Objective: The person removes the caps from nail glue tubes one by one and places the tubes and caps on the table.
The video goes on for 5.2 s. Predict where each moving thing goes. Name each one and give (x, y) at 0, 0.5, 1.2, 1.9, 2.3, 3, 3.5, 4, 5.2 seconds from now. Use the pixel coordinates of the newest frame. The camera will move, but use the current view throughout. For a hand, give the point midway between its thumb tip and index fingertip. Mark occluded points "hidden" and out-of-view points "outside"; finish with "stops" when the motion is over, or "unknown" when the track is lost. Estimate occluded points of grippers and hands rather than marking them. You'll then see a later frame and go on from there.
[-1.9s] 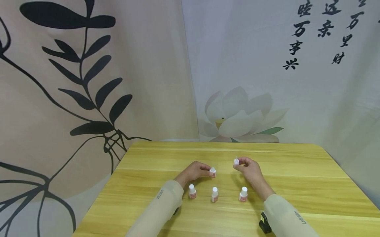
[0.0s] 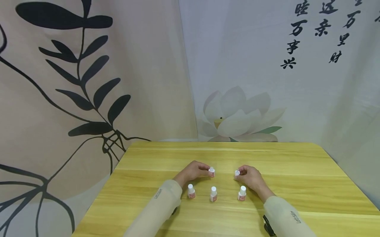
left hand: (209, 173) (209, 172) (202, 167) (202, 144) (228, 162) (239, 191) (238, 191) (240, 193) (241, 195)
right hand: (232, 175) (233, 175) (238, 175) (250, 172) (247, 173) (244, 180) (240, 184) (237, 187) (238, 189)

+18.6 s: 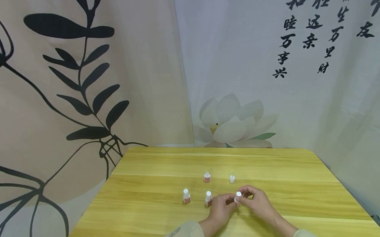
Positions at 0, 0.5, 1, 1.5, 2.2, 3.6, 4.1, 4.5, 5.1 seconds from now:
white nail glue cap with brush: (239, 195) (239, 195) (238, 195) (238, 195) (238, 194) (241, 190) (242, 188) (243, 188) (244, 186)
right hand: (233, 195) (233, 195) (233, 195) (233, 195) (233, 194) (235, 189) (236, 187) stops

